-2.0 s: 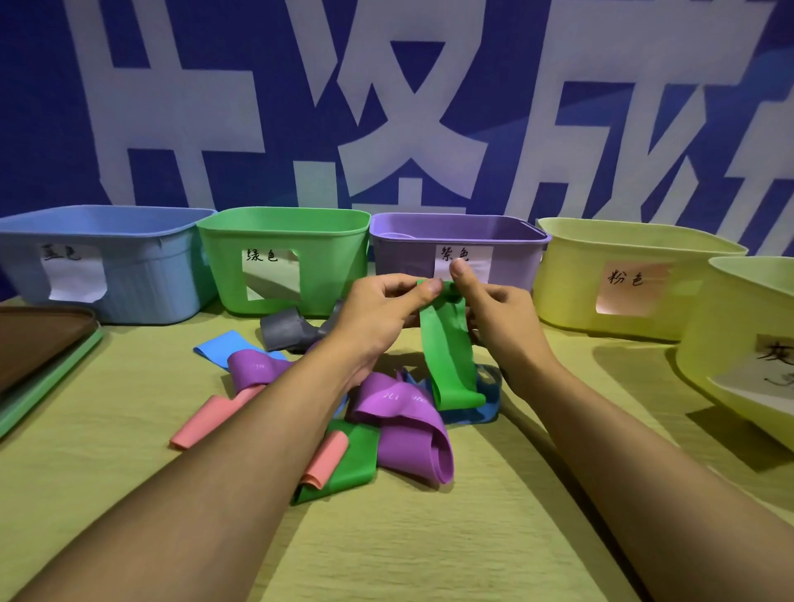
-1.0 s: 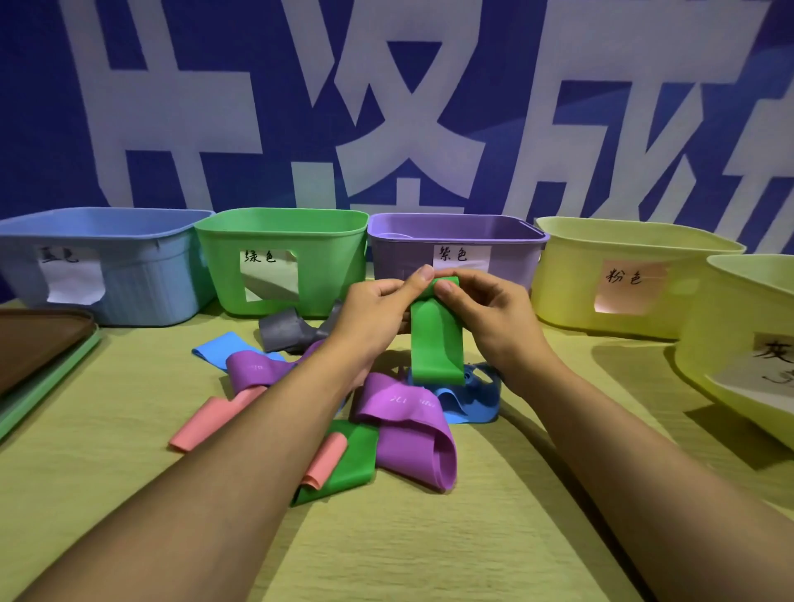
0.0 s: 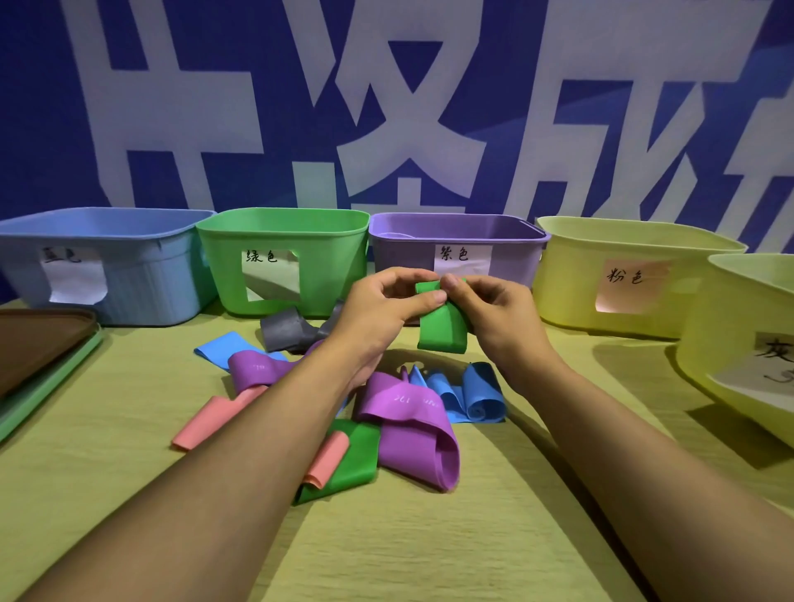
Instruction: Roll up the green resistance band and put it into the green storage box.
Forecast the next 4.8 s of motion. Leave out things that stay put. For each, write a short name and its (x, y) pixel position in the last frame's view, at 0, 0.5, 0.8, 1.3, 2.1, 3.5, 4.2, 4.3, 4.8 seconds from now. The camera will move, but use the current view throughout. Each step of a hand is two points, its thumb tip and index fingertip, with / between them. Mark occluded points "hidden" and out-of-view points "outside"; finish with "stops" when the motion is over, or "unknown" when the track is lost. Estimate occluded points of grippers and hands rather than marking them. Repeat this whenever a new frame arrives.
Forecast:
green resistance band: (442, 318) (435, 316) (445, 314) (443, 308) (439, 299) (418, 269) (368, 195) (360, 182) hidden
left hand: (441, 298)/(437, 280) (430, 274)/(435, 293) (440, 288)/(441, 285) (444, 302)/(442, 283) (430, 279)/(432, 296) (424, 266)/(428, 275) (370, 181)/(376, 197) (369, 162)/(361, 184) (355, 207)/(336, 225)
right hand: (446, 278)/(436, 287) (441, 282)/(434, 280) (455, 260)/(439, 302) (449, 275)/(437, 299) (433, 300)/(427, 285) (437, 270)/(437, 280) (405, 299)/(416, 284) (406, 300)/(417, 283) (403, 304)/(416, 292)

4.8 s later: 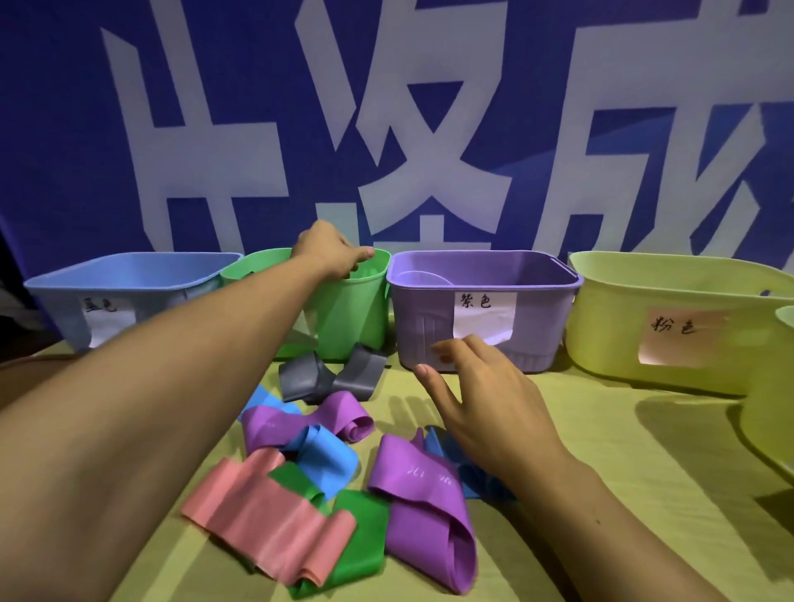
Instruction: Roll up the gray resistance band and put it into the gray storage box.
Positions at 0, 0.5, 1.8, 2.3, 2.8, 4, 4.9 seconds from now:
gray resistance band: (331, 376) (331, 376) (432, 350) (447, 350) (450, 319) (465, 283) (464, 239)
left hand: (375, 250)/(356, 267) (390, 264)/(388, 277) (434, 327)/(449, 311) (464, 333)/(475, 327) (458, 291)/(456, 276) (454, 149)/(471, 140) (437, 93)/(454, 72)
right hand: (417, 364)/(433, 345) (415, 369)/(429, 350) (466, 319)/(461, 287) (488, 300)/(488, 296) (461, 328)/(462, 298) (459, 326)/(464, 311) (452, 327)/(449, 310)

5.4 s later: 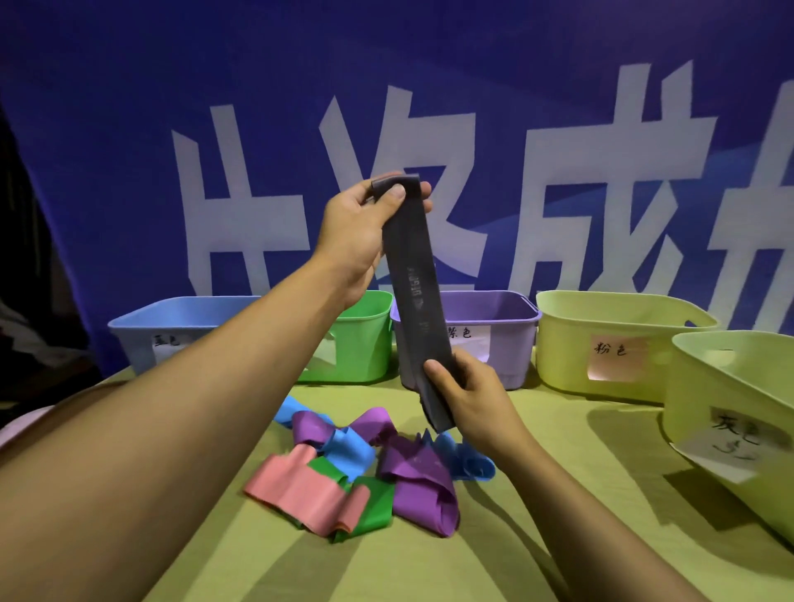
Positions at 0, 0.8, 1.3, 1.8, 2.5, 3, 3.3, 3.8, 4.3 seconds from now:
gray resistance band: (417, 302) (431, 408) (439, 429) (437, 456) (440, 462) (444, 462) stops
left hand: (394, 196)/(405, 186) (418, 286)/(423, 259) (430, 322)/(436, 303) (435, 362)/(439, 342) (429, 359)/(433, 348) (429, 360)/(434, 348) (431, 350)/(436, 355) (427, 355)/(432, 355) (432, 362)/(432, 354)
right hand: (429, 362)/(425, 367) (428, 488)/(425, 486) (448, 404)/(479, 442) (443, 345)/(439, 345) (449, 343)/(439, 357) (445, 349)/(439, 350) (442, 353)/(438, 356) (437, 359)/(436, 350) (441, 348)/(433, 369)

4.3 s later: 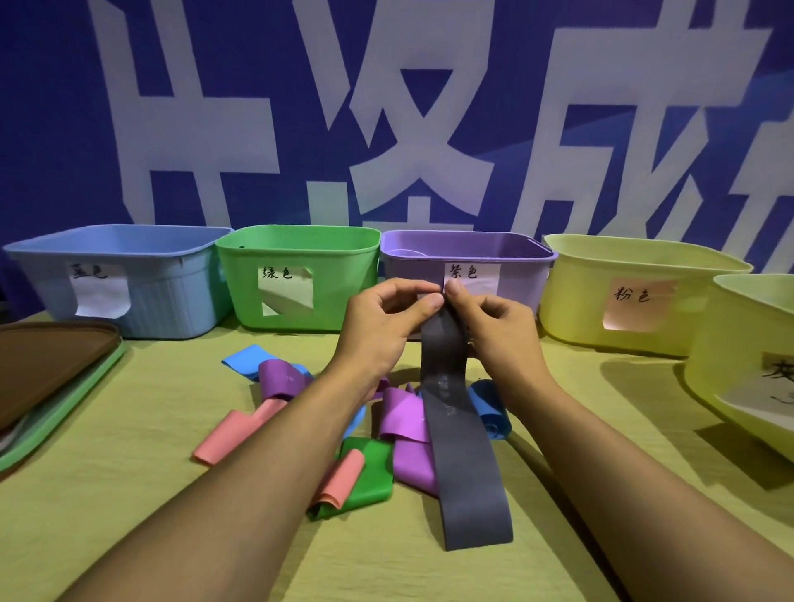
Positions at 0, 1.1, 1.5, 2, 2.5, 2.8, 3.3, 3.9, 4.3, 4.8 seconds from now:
gray resistance band: (454, 420) (451, 419) (442, 420) (450, 421) (453, 411) (451, 412) (455, 415) (447, 394) (436, 388) (431, 379)
left hand: (438, 301)/(438, 291) (431, 279)/(437, 310) (432, 286)/(438, 308) (443, 303)/(446, 310) (444, 308)/(444, 297) (433, 276)/(442, 311) (448, 302)/(449, 320) (429, 270)/(453, 311) (425, 268)/(447, 312) (432, 278)/(442, 315)
right hand: (451, 282)/(439, 309) (446, 301)/(437, 286) (443, 303)/(435, 281) (456, 276)/(446, 320) (450, 291)/(440, 298) (442, 301)/(437, 297) (453, 277)/(440, 323) (451, 284)/(439, 309) (432, 302)/(432, 302) (431, 309)/(428, 296)

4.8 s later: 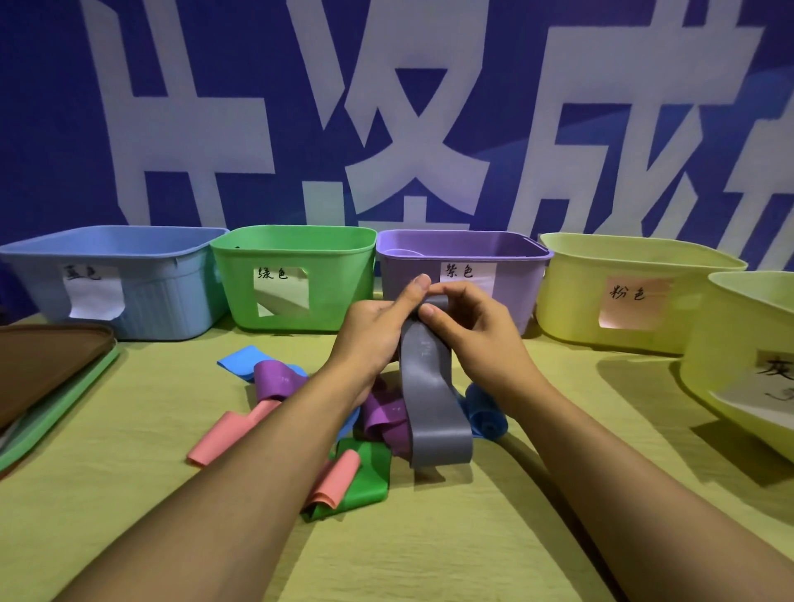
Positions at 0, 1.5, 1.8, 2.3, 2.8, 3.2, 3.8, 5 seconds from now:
gray resistance band: (427, 379) (420, 345) (420, 343) (426, 324) (437, 327) (445, 329) (425, 321) (431, 322)
left hand: (427, 278)/(438, 315) (425, 263)/(435, 314) (427, 266)/(437, 305) (424, 253)/(433, 281) (429, 283)/(432, 282) (443, 305)/(443, 287) (427, 270)/(437, 311) (443, 323)/(442, 284)
right hand: (426, 308)/(423, 295) (435, 300)/(432, 307) (430, 299)/(430, 294) (443, 276)/(416, 324) (449, 270)/(429, 317) (448, 270)/(436, 318) (432, 298)/(420, 316) (443, 283)/(429, 322)

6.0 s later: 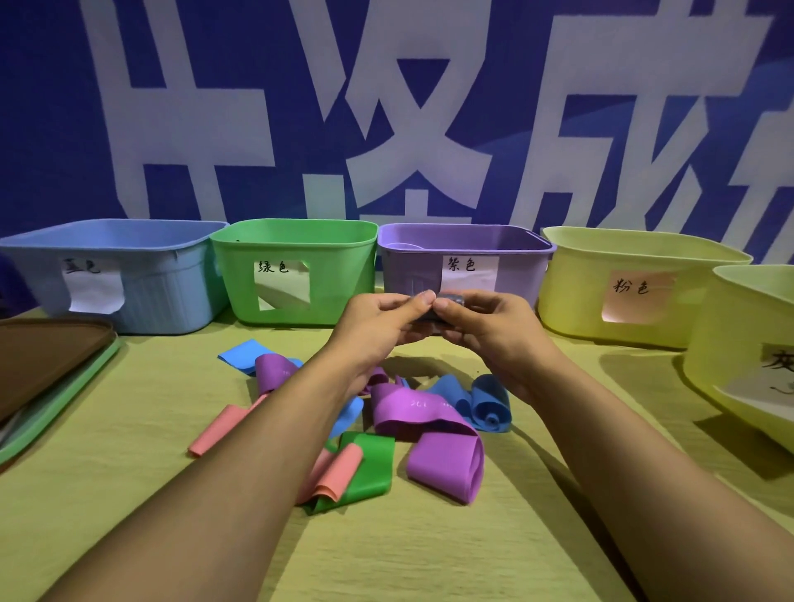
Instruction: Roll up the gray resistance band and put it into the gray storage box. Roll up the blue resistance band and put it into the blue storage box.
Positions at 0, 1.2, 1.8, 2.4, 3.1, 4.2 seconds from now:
gray resistance band: (437, 313) (451, 290) (447, 297) (524, 247) outside hidden
left hand: (431, 297)/(435, 308) (435, 291)/(432, 265) (428, 296)/(429, 270) (472, 251)/(470, 251) (733, 268)/(697, 273) (453, 331)/(443, 324)
right hand: (438, 303)/(432, 302) (465, 275)/(448, 286) (450, 288)/(438, 299) (518, 234)/(519, 230) outside (487, 382)/(494, 357)

